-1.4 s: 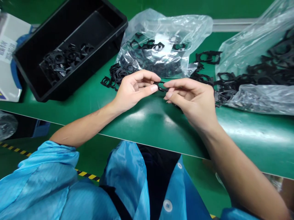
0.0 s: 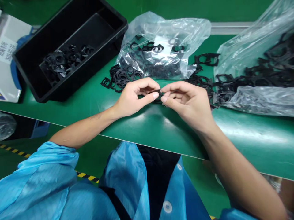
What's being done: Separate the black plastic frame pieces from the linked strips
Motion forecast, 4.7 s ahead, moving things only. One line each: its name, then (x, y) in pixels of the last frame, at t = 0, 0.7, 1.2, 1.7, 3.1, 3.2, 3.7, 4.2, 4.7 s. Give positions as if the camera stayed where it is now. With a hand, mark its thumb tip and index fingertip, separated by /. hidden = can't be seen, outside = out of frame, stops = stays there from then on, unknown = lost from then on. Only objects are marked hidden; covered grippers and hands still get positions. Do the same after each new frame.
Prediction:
left hand: (163, 94)/(157, 93) (164, 95)/(153, 94) (165, 95)/(150, 96) (164, 94)/(153, 95) (163, 89)/(154, 96) (163, 89)/(155, 96) (165, 95)/(158, 94) (162, 94)/(160, 89) (163, 90)/(157, 90)
right hand: (158, 98)/(162, 92) (157, 98)/(161, 97) (157, 97)/(161, 99) (157, 96)/(163, 100) (159, 95)/(164, 99) (159, 96)/(165, 99) (158, 96)/(166, 99) (160, 94)/(162, 95) (159, 94)/(164, 92)

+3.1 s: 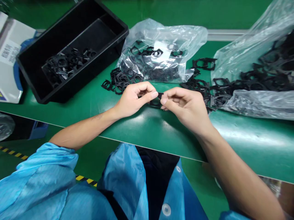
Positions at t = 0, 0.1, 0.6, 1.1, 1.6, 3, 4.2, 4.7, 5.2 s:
black plastic frame piece: hidden hidden hidden hidden hidden hidden (184, 110) (190, 101) (168, 88)
black plastic ring piece: hidden hidden hidden hidden hidden hidden (126, 92) (136, 94) (146, 92)
left hand: (161, 92)/(153, 99) (162, 92)/(154, 99) (163, 98)/(157, 97) (161, 96)/(159, 92) (161, 93)/(156, 93) (153, 95)/(152, 94) (119, 90)/(123, 88) (141, 92)/(144, 91) (159, 94)/(160, 82)
right hand: (157, 98)/(163, 102) (158, 98)/(163, 102) (157, 98)/(164, 102) (158, 96)/(161, 98) (158, 96)/(162, 95) (159, 101)/(162, 90) (189, 112)/(181, 107) (198, 96)/(192, 101) (173, 83)/(170, 94)

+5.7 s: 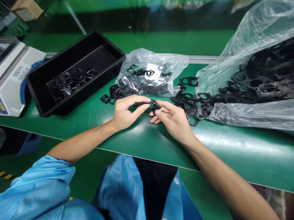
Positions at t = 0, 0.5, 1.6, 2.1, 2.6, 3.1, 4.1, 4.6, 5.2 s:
black plastic ring piece: (147, 104) (151, 105) (152, 107) (152, 107) (154, 106) (153, 106) (154, 107) (153, 105) (152, 108)
right hand: (151, 109)/(150, 104) (154, 106)/(158, 108) (151, 110)/(157, 111) (152, 108)/(157, 111) (154, 108)/(160, 110) (154, 108)/(159, 110) (157, 109)/(161, 109) (155, 107)/(160, 109) (150, 112)/(157, 113)

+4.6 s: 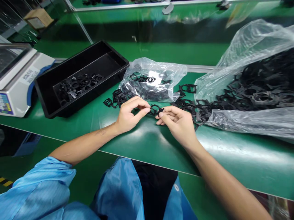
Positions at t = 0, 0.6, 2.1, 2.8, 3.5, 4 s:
left hand: (150, 108)/(149, 109) (151, 108)/(148, 110) (152, 112)/(150, 114) stops
right hand: (156, 112)/(161, 113) (151, 116)/(157, 117) (150, 116)/(155, 119) (152, 115)/(157, 119) (154, 115)/(158, 118) (154, 116)/(157, 118)

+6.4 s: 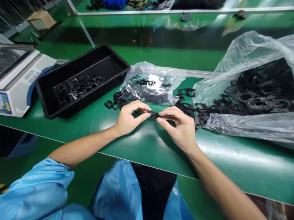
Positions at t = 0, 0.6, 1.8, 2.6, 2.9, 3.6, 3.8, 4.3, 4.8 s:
left hand: (151, 113)/(150, 111) (155, 117)/(149, 117) (154, 119)/(154, 116) (154, 118)/(154, 115) (155, 118)/(154, 115) (154, 118)/(153, 116) (154, 119)/(153, 117) (155, 116)/(155, 115) (155, 116)/(155, 113)

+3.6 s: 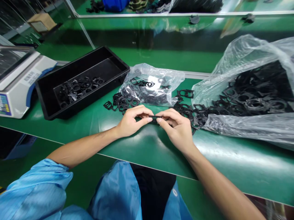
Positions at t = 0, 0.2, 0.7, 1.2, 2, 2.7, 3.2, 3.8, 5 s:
left hand: (153, 119)/(152, 117) (153, 119)/(152, 118) (154, 117)/(153, 116) (154, 117)/(154, 114) (155, 126)/(156, 118) (153, 123)/(156, 119) (152, 118)/(151, 116) (154, 116)/(151, 116) (155, 119)/(151, 117)

